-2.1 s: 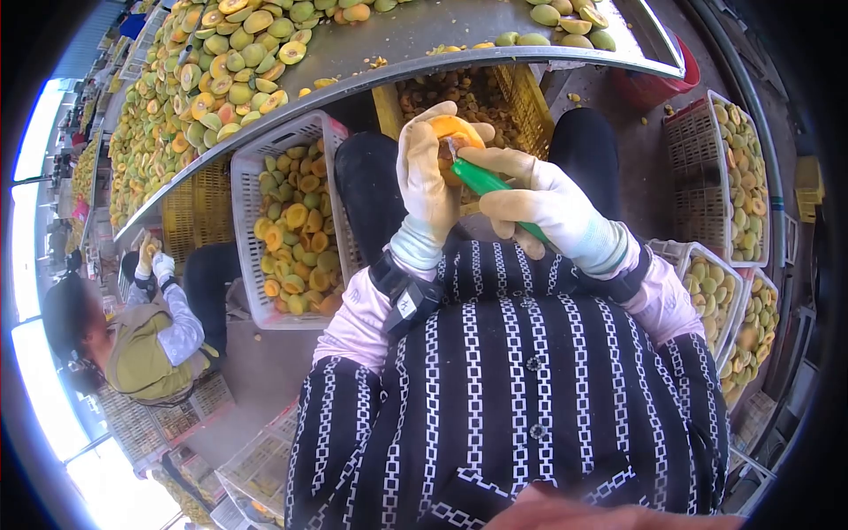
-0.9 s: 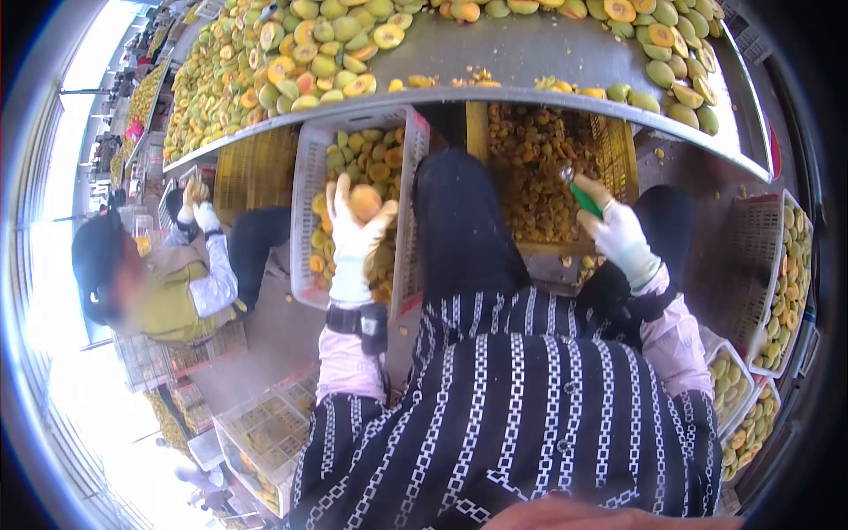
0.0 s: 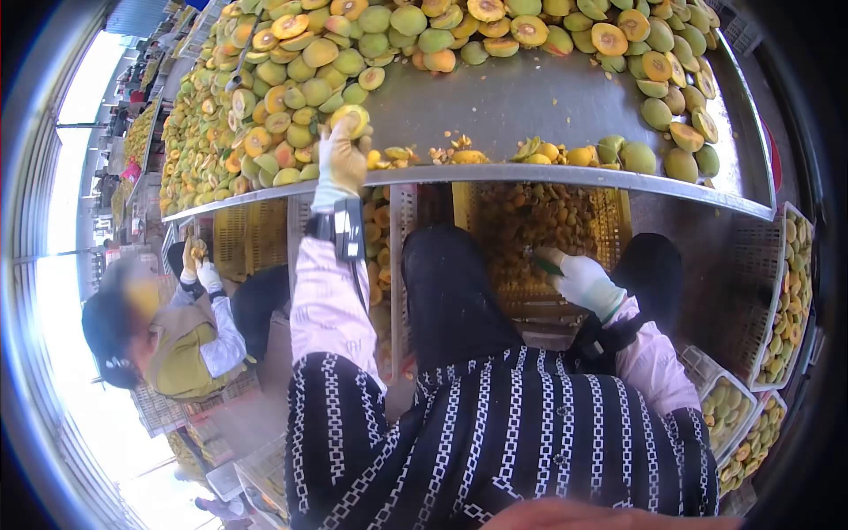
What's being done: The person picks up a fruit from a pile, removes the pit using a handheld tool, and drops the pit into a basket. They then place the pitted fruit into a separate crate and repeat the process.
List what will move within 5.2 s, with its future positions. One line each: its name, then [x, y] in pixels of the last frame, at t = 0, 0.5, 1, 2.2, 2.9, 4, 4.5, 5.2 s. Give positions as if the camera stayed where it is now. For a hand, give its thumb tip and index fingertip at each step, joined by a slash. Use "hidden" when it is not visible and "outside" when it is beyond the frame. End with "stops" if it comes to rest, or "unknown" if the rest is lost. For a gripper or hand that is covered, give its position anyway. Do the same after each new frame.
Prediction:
green-handled pitting tool: [547, 265] [560, 333] [559, 375] [544, 344] [554, 349] [577, 360] [575, 340] [569, 352]
yellow-fleshed peach half: [350, 122] [479, 294] [513, 343] [507, 317] [524, 319] [557, 326] [556, 311] [551, 318]
brown peach pit: hidden [483, 295] [514, 347] [508, 318] [523, 322] [556, 327] [556, 311] [549, 319]
left hand: [353, 116]/[352, 114] [418, 271]/[490, 252] [461, 318]/[529, 304] [490, 283]/[520, 284] [504, 296]/[536, 289] [534, 301]/[566, 289] [538, 282]/[573, 277] [533, 285]/[572, 283]
right hand: [550, 275]/[542, 253] [570, 349]/[559, 325] [556, 388]/[530, 372] [551, 363]/[527, 338] [549, 368]/[534, 345] [574, 374]/[568, 340] [578, 354]/[576, 327] [560, 386]/[559, 366]

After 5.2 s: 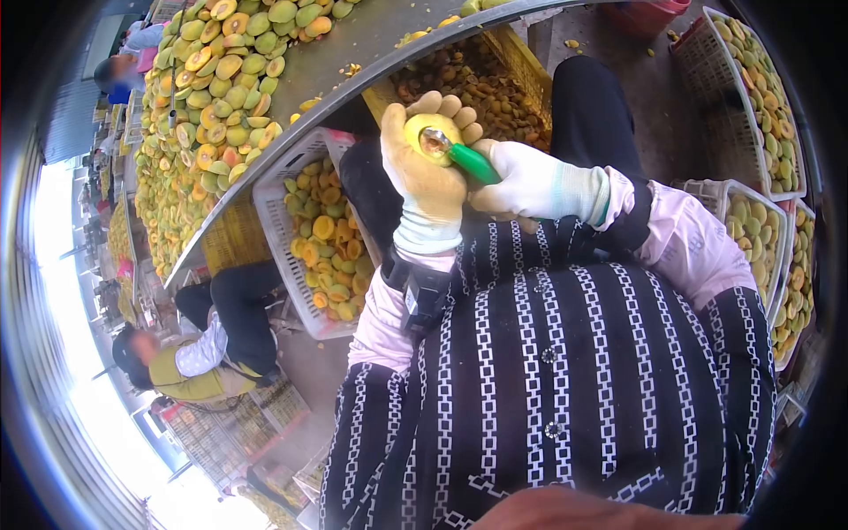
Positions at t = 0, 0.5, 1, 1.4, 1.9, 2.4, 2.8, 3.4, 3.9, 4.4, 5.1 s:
green-handled pitting tool: [470, 162] [494, 111] [499, 114] [476, 124] [461, 114] [473, 123] [429, 144] [464, 164] [445, 178] [446, 188] [418, 171]
pale yellow peach half: [276, 66] [276, 66] [276, 66] [276, 66] [278, 65] [307, 98] [378, 143] [401, 167] [399, 168] [403, 158] [383, 149]
brown peach pit: [431, 139] [460, 119] hidden hidden hidden hidden hidden hidden hidden hidden hidden
left hand: [387, 108]/[432, 96] [380, 119]/[402, 102] [293, 200]/[280, 189] [274, 106]/[266, 106] [289, 59]/[262, 72] [280, 97]/[300, 76] [314, 130]/[371, 101] [328, 141]/[401, 124] [334, 124]/[406, 132] [356, 120]/[415, 135] [338, 129]/[380, 121]
right hand: [479, 201]/[477, 190] [480, 130]/[494, 134] [496, 129]/[498, 117] [481, 133]/[482, 123] [463, 118]/[468, 118] [478, 135]/[465, 114] [474, 173]/[421, 133] [489, 200]/[421, 161] [473, 209]/[405, 164] [459, 215]/[407, 158] [423, 203]/[401, 159]

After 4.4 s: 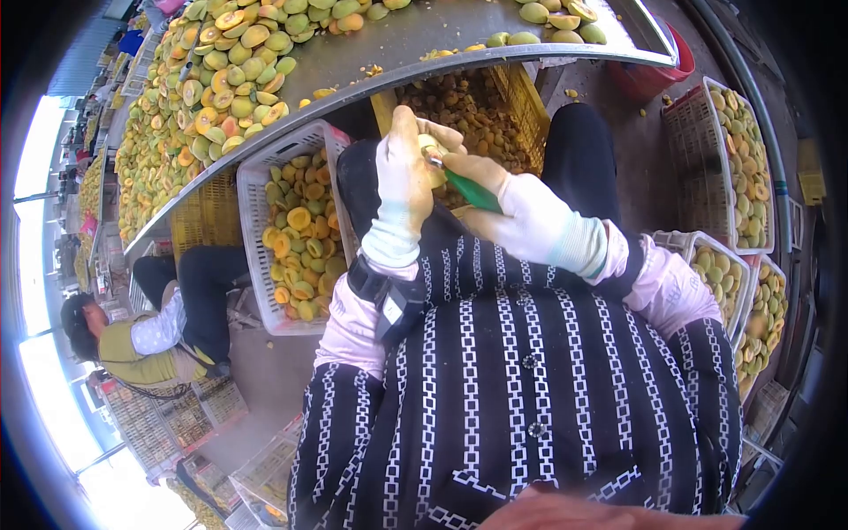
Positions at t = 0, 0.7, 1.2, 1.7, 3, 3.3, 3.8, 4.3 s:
green-handled pitting tool: [470, 189] [444, 170] [442, 161] [491, 123] [516, 104] [496, 137] [483, 119] [481, 120]
pale yellow peach half: [431, 156] [409, 145] [411, 134] [393, 120] [420, 153] hidden hidden hidden
blushed orange peach half: [350, 23] [350, 23] [350, 23] [350, 23] [350, 23] [350, 23] [349, 20] [333, 39]
left hand: [400, 111]/[447, 138] [375, 115]/[413, 119] [377, 107]/[419, 108] [354, 105]/[389, 89] [370, 109]/[417, 113] [278, 182]/[264, 181] [363, 18]/[326, 19] [330, 25]/[332, 27]
right hand: [475, 216]/[443, 155] [447, 199]/[428, 157] [443, 188]/[425, 147] [488, 141]/[475, 98] [529, 120]/[491, 94] [510, 149]/[482, 125] [487, 128]/[472, 111] [491, 128]/[474, 111]

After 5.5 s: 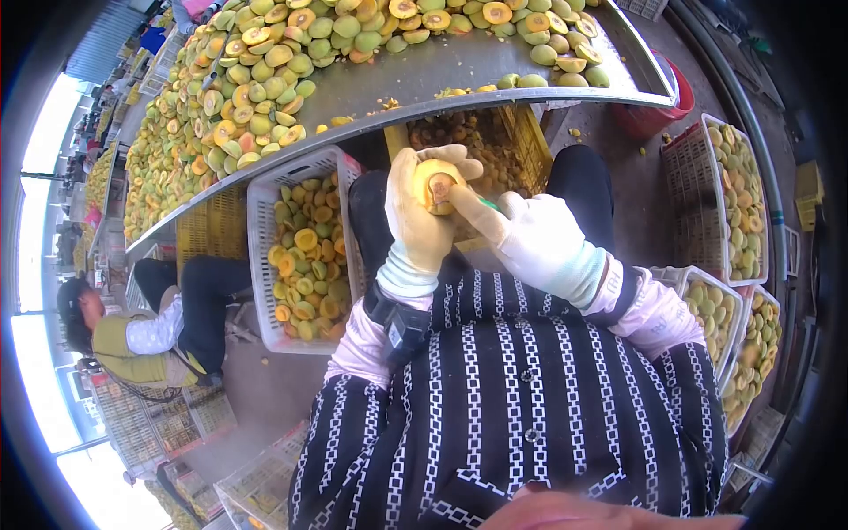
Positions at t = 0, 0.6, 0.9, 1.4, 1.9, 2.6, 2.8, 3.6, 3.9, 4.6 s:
green-handled pitting tool: [486, 203] [475, 216] [471, 209] [456, 209] [507, 165] [520, 148] [504, 151] [503, 139] [501, 154] [484, 196]
blushed orange peach half: [437, 185] [441, 189] [441, 183] [426, 184] [416, 172] hidden hidden hidden hidden hidden
large green-skinned peach half: [367, 41] [367, 41] [367, 41] [367, 41] [367, 41] [367, 41] [367, 41] [354, 53] [392, 116] [449, 177]
left hand: [402, 156]/[454, 154] [415, 145]/[461, 167] [408, 144]/[440, 150] [388, 149]/[425, 154] [386, 158]/[417, 148] [295, 207]/[280, 196] [335, 114]/[315, 101] [336, 47]/[352, 45] [363, 101]/[395, 87] [404, 159]/[450, 138]
right hand: [489, 237]/[458, 188] [480, 240]/[459, 200] [477, 228]/[461, 198] [466, 217]/[438, 198] [499, 182]/[495, 139] [515, 162]/[515, 149] [506, 161]/[502, 158] [502, 142]/[498, 147] [505, 168]/[495, 143] [501, 215]/[483, 171]

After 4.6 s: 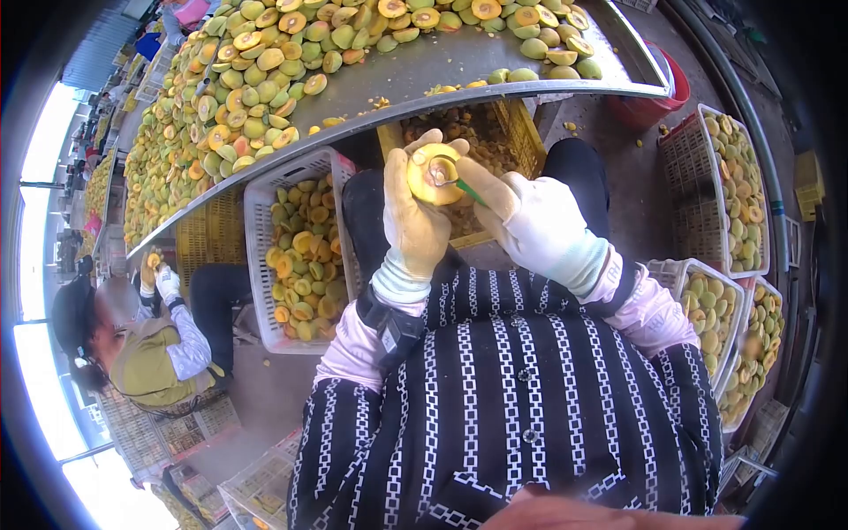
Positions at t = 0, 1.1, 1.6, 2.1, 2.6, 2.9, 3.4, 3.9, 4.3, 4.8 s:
green-handled pitting tool: [470, 192] [446, 189] [477, 144] [482, 184] [469, 182] [464, 191] [458, 202] [465, 211] [462, 201] [455, 212]
large green-skinned peach half: [436, 174] [412, 175] [435, 165] [423, 167] [433, 171] [431, 180] [424, 183] [439, 189] [435, 190] [429, 196]
left hand: [389, 157]/[435, 135] [371, 161]/[395, 135] [377, 156]/[424, 129] [378, 157]/[405, 129] [390, 160]/[416, 126] [383, 166]/[415, 140] [382, 166]/[403, 146] [418, 150]/[446, 154] [409, 162]/[430, 158] [400, 166]/[429, 164]
right hand: [489, 210]/[468, 167] [450, 207]/[453, 184] [453, 169]/[451, 146] [474, 199]/[475, 164] [476, 195]/[483, 180] [480, 208]/[483, 191] [457, 224]/[466, 199] [465, 234]/[473, 211] [469, 223]/[471, 204] [466, 237]/[469, 214]

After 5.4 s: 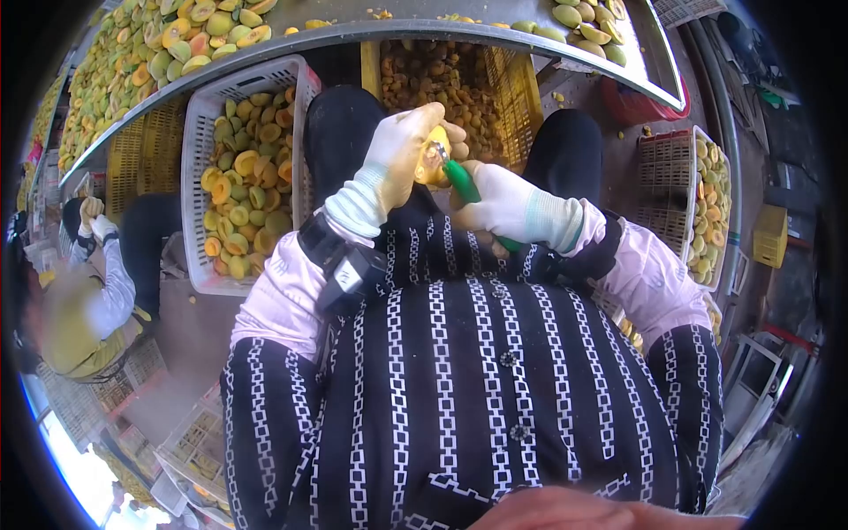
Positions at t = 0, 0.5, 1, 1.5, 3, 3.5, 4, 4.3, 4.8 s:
green-handled pitting tool: [461, 182] [456, 182] [459, 129] [495, 106] [487, 136] [468, 150] [461, 156] [503, 128] [556, 106]
large green-skinned peach half: [432, 156] [426, 154] [399, 129] [446, 114] [460, 112] [446, 127] [440, 133] [435, 121] [495, 117]
left hand: [435, 103]/[456, 128] [419, 102]/[450, 124] [369, 96]/[405, 98] [413, 91]/[454, 77] [415, 87]/[447, 63] [412, 90]/[442, 89] [412, 88]/[441, 95] [396, 86]/[419, 59] [516, 161]/[504, 71]
right hand: [453, 219]/[452, 201] [456, 226]/[457, 211] [464, 140]/[471, 121] [473, 126]/[470, 89] [502, 158]/[506, 130] [485, 178]/[491, 156] [466, 183]/[477, 151] [469, 151]/[473, 116] [539, 112]/[509, 109]

